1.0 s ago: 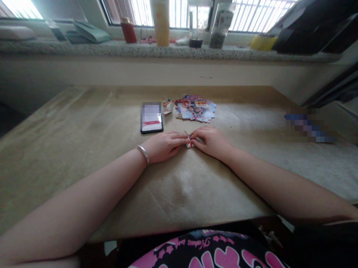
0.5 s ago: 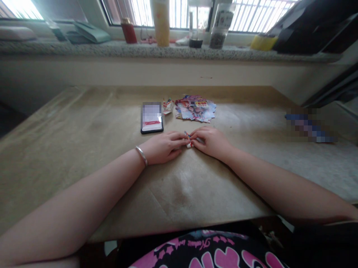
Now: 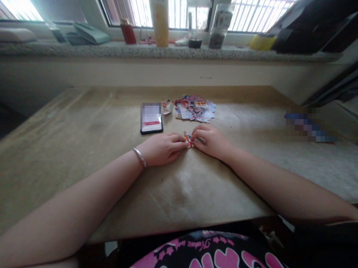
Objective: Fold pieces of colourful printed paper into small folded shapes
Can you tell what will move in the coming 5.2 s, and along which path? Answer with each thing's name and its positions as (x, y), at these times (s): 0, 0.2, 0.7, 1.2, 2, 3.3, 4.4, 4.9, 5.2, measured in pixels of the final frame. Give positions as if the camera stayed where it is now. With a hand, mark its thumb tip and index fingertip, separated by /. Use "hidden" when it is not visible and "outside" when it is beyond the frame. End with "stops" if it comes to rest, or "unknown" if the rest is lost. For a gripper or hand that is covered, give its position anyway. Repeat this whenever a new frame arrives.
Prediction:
left hand: (180, 152)/(189, 147) (181, 152)/(190, 147) (178, 152)/(189, 150) (176, 151)/(188, 148) (181, 144)/(183, 144) (182, 141)/(181, 143) (182, 143)/(184, 142) (187, 147)/(184, 146) (186, 146)/(182, 147)

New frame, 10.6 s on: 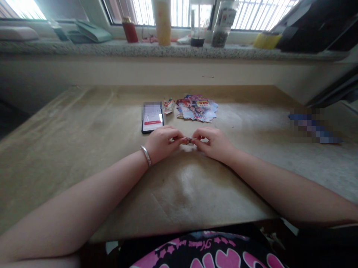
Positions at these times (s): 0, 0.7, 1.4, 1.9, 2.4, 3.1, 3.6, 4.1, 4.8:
small folded colourful printed paper: (187, 140) (186, 137) (184, 142) (185, 140) (185, 134) (185, 132) (186, 136) (186, 139) (187, 140)
left hand: (185, 140)/(182, 142) (182, 137)/(182, 138) (182, 134)/(180, 140) (189, 139)/(186, 140) (191, 142)/(189, 141) (185, 141)/(190, 140) (186, 139)/(186, 141) stops
right hand: (193, 141)/(194, 143) (192, 144)/(190, 142) (187, 146)/(188, 150) (187, 146)/(189, 149) (189, 141)/(194, 146) (187, 141)/(193, 144) (190, 143)/(196, 146) (189, 146)/(196, 148) (190, 140)/(190, 138)

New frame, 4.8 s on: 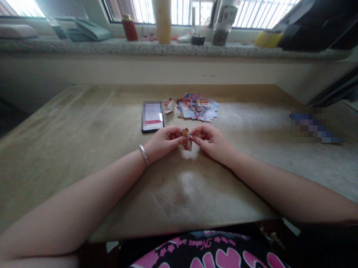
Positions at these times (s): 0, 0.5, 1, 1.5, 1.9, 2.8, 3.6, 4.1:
small folded colourful printed paper: (187, 139) (188, 144) (188, 147) (187, 145) (187, 146) (188, 144) (187, 144) (185, 140)
left hand: (190, 140)/(187, 140) (190, 145)/(187, 147) (190, 147)/(186, 149) (191, 147)/(187, 148) (190, 146)/(186, 148) (192, 145)/(189, 146) stops

